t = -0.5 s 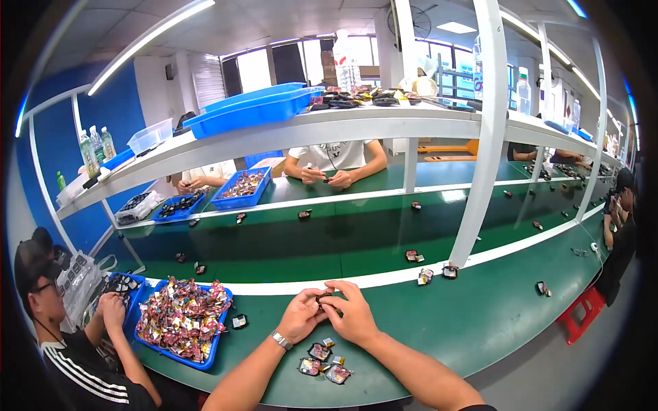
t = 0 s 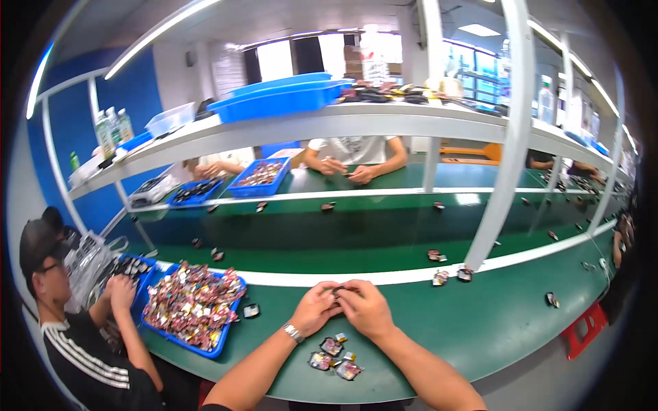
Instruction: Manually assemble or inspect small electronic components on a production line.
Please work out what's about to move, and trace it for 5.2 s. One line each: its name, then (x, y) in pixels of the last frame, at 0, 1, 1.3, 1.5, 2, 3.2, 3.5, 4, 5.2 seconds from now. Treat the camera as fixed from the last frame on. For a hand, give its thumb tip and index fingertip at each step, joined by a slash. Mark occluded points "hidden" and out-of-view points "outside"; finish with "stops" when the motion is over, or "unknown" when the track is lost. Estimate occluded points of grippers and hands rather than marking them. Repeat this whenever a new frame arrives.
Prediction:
black casing with red circuit board and battery: (337, 292) (357, 289) (356, 290) (365, 287) (378, 266) hidden hidden (446, 246) (446, 246)
small black casing with pale centre: (251, 310) (251, 310) (251, 310) (263, 313) (290, 318) hidden hidden hidden hidden
black casing with red circuit board and battery: (217, 255) (217, 255) (217, 255) (217, 255) (217, 255) (217, 255) (254, 252) (319, 276) (332, 282)
left hand: (334, 296)/(338, 285) (294, 324)/(292, 306) (273, 322)/(269, 306) (288, 333)/(289, 317) (286, 313)/(291, 306) (237, 246)/(240, 239) (254, 261)/(255, 253) (323, 282)/(323, 267) (338, 299)/(343, 284)
right hand: (343, 298)/(344, 291) (367, 284)/(369, 276) (368, 284)/(369, 276) (371, 281)/(374, 274) (385, 263)/(386, 258) (386, 267)/(387, 257) (387, 266)/(388, 255) (341, 288)/(343, 271) (346, 297)/(345, 292)

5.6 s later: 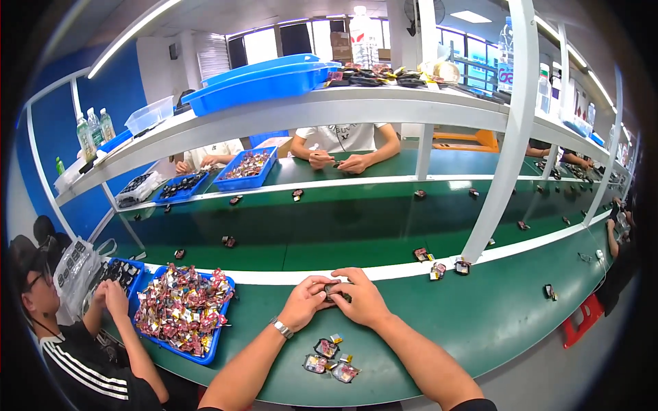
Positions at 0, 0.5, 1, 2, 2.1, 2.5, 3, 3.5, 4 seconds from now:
black casing with red circuit board and battery: (332, 291) (334, 289) (331, 289) (327, 290) (327, 290) (327, 291) (327, 285) (337, 249) (342, 249)
left hand: (325, 294)/(330, 281) (323, 292)/(326, 281) (321, 290)/(324, 279) (323, 290)/(325, 279) (324, 290)/(325, 279) (322, 290)/(324, 279) (324, 289)/(324, 279) (308, 278)/(309, 274) (305, 274)/(303, 272)
right hand: (335, 297)/(334, 293) (332, 298)/(330, 291) (330, 297)/(327, 289) (333, 293)/(328, 287) (334, 293)/(330, 287) (333, 295)/(329, 286) (330, 292)/(330, 285) (336, 255)/(343, 239) (276, 246)/(286, 227)

